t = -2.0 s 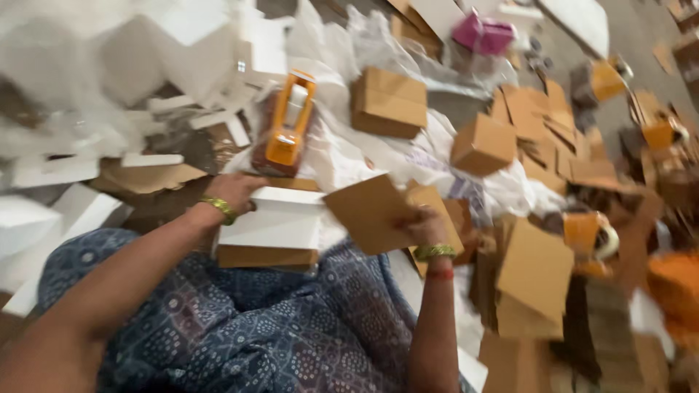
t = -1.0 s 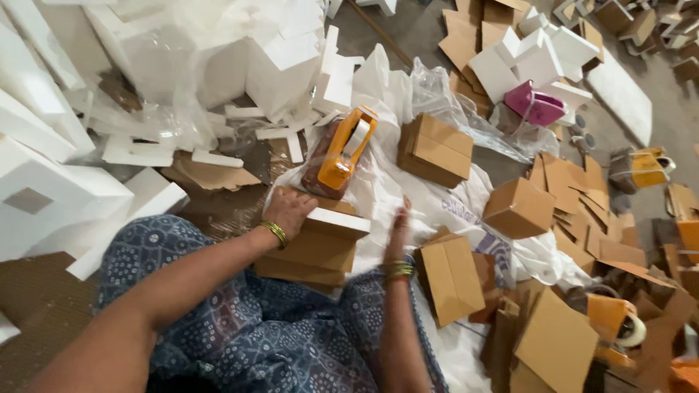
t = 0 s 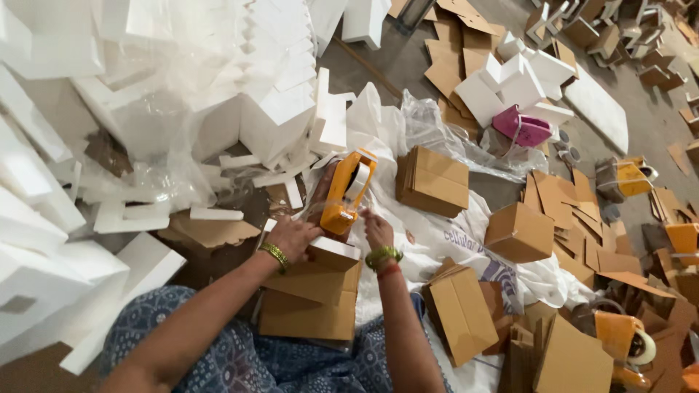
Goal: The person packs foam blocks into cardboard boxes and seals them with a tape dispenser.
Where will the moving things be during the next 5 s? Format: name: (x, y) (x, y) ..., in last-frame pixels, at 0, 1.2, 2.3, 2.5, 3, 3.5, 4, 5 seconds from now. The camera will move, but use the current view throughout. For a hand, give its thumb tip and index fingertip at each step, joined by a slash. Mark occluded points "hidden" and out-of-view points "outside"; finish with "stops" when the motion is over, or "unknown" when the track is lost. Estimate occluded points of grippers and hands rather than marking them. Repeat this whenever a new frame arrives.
white foam corner block: (322, 248) (320, 245) (319, 262) (319, 261) (326, 262) (334, 249) (341, 248) (349, 252)
small folded cardboard sheet: (309, 277) (305, 275) (307, 290) (307, 288) (307, 290) (322, 278) (334, 283) (339, 282)
left hand: (306, 259)/(316, 237) (306, 247)/(321, 239) (305, 260)/(322, 255) (304, 259)/(321, 252) (312, 258)/(326, 257) (304, 244)/(315, 232) (328, 259)/(331, 236) (330, 260)/(328, 241)
right hand: (369, 212)/(360, 215) (360, 246)/(362, 245) (344, 223)/(343, 226) (345, 220)/(343, 221) (344, 245)/(346, 246) (357, 255)/(368, 241) (354, 230)/(349, 232) (346, 217)/(344, 225)

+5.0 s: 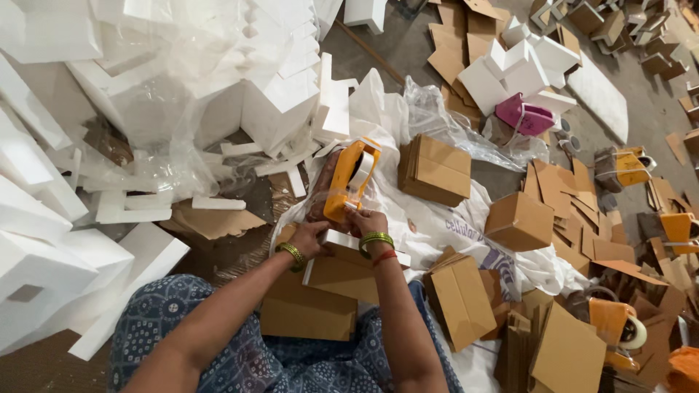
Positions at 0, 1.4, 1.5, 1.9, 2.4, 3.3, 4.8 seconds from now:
white foam corner block: (352, 245) (325, 229) (325, 231) (324, 229) (323, 232) (326, 241) (357, 246)
small folded cardboard sheet: (343, 274) (311, 260) (312, 264) (313, 261) (312, 263) (314, 271) (336, 271)
left hand: (333, 253)/(330, 233) (316, 237)/(331, 221) (315, 238)/(330, 219) (320, 241)/(332, 224) (313, 240)/(328, 228) (318, 236)/(332, 233) (331, 246)/(331, 229)
right hand: (348, 210)/(347, 217) (372, 210)/(372, 211) (359, 194)/(359, 200) (358, 247)/(354, 247) (344, 252)/(349, 251) (338, 233)/(339, 239) (330, 251)/(328, 251)

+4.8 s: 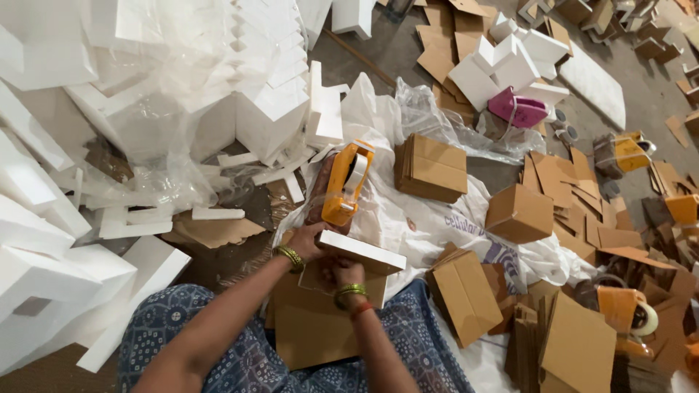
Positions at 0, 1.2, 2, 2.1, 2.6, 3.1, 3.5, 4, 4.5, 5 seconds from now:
small folded cardboard sheet: (341, 276) (349, 293) hidden hidden hidden hidden hidden hidden hidden hidden
white foam corner block: hidden hidden hidden hidden hidden hidden (342, 222) (276, 250) (339, 303) (455, 267)
large creased cardboard sheet: (317, 322) (317, 322) (317, 322) (317, 322) (317, 322) (317, 322) (317, 322) (317, 322) (317, 322) (321, 297)
clear plastic wrap: (153, 136) (153, 136) (153, 136) (153, 136) (274, 100) (164, 88) (212, 135) stops
left hand: (334, 251)/(334, 235) (333, 262)/(335, 246) (281, 134)/(281, 117) (279, 133)/(279, 124) (258, 75)/(229, 64) (250, 86)/(238, 61) (345, 286)/(363, 272) (249, 237)/(241, 214) (298, 300)/(300, 262) (303, 280)/(305, 263)
right hand: (335, 257)/(332, 256) (344, 237)/(345, 238) (563, 248)/(581, 218) (596, 269)/(617, 240) (547, 361)/(546, 344) (510, 364)/(514, 345) (427, 337)/(441, 291) (383, 346)/(388, 314) (360, 298)/(382, 246) (465, 295)/(485, 281)

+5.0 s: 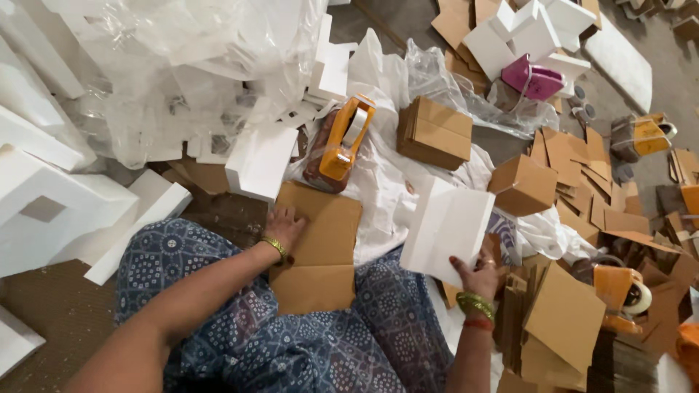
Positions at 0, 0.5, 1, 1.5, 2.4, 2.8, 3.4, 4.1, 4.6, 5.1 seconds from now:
white foam corner block: (447, 230) (310, 238) (324, 233) (329, 236) (332, 212) (337, 212) (330, 204) (332, 194) (330, 196) (327, 205)
large creased cardboard sheet: (315, 249) (333, 204) (316, 264) (327, 266) (336, 202) (337, 198) hidden hidden hidden hidden
small folded cardboard sheet: (461, 269) (461, 269) (461, 269) (451, 267) (315, 241) (327, 238) (311, 229) (306, 218) (306, 221) (308, 228)
left hand: (298, 233)/(301, 217) (308, 189)/(317, 191) (308, 220)/(319, 204) (317, 223)/(328, 204) (319, 222)/(319, 207) (314, 206)/(320, 204) (318, 209)/(321, 198) (318, 205)/(332, 189) (311, 201)/(330, 188) (310, 206)/(326, 197)
right hand: (452, 257)/(475, 246) (341, 235)/(341, 214) (381, 218)/(382, 207) (439, 279)/(470, 261) (342, 224)/(340, 218) (353, 228)/(363, 194) (352, 189)/(354, 175) (353, 210)/(350, 213) (345, 212)/(349, 211) (348, 177)/(345, 182)

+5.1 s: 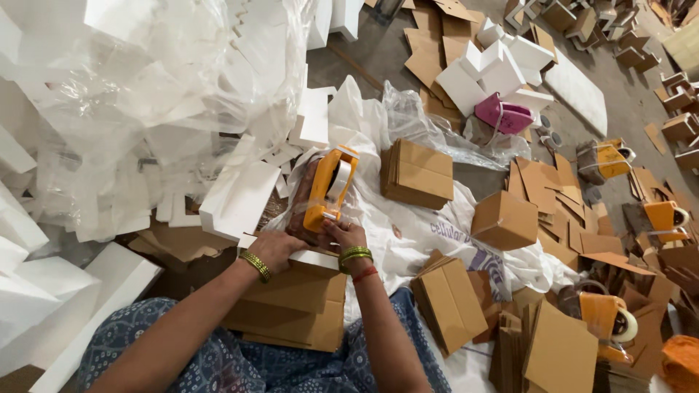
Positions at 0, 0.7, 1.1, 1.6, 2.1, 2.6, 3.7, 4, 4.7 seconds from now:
white foam corner block: (308, 258) (321, 257) (324, 259) (341, 259) (331, 249) (327, 253) (318, 234) (305, 244) (308, 246)
small folded cardboard sheet: (289, 287) (295, 288) (313, 288) (316, 280) (320, 279) (319, 285) (311, 271) (288, 276) (283, 279)
left hand: (290, 260)/(307, 249) (309, 250)/(319, 246) (298, 257)/(305, 235) (305, 253)/(316, 237) (310, 254)/(301, 242) (313, 262)/(299, 249) (307, 251)/(307, 234) (302, 256)/(309, 238) (304, 258)/(316, 240)
right hand: (328, 222)/(325, 227) (330, 270)/(336, 252) (325, 195)/(331, 204) (312, 267)/(310, 267) (338, 237)/(343, 238) (330, 222)/(333, 222) (340, 281)/(345, 282) (336, 200)/(337, 206) (322, 263)/(319, 261)

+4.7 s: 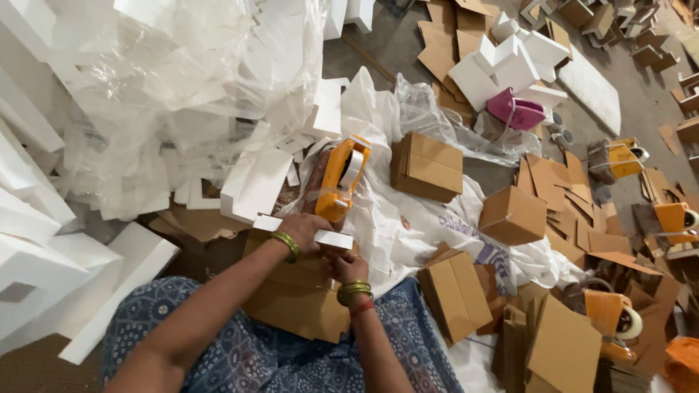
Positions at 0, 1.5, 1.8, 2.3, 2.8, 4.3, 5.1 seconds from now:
white foam corner block: (322, 236) (333, 249) (335, 248) (355, 245) (355, 241) (341, 291) hidden
small folded cardboard sheet: (297, 267) (311, 277) (321, 274) (325, 267) (337, 268) (352, 336) hidden
white foam corner block: (256, 184) (256, 184) (256, 184) (256, 184) (256, 184) (265, 199) (304, 331)
left hand: (318, 247)/(330, 230) (329, 245)/(338, 241) (298, 239)/(306, 225) (325, 242)/(328, 223) (328, 244)/(326, 227) (255, 208)/(250, 179) (312, 296)/(325, 272)
right hand: (334, 254)/(331, 252) (343, 269)/(350, 248) (362, 236)/(371, 223) (334, 247)/(332, 248) (325, 256)/(325, 259) (387, 276)/(400, 244) (350, 312)/(357, 249)

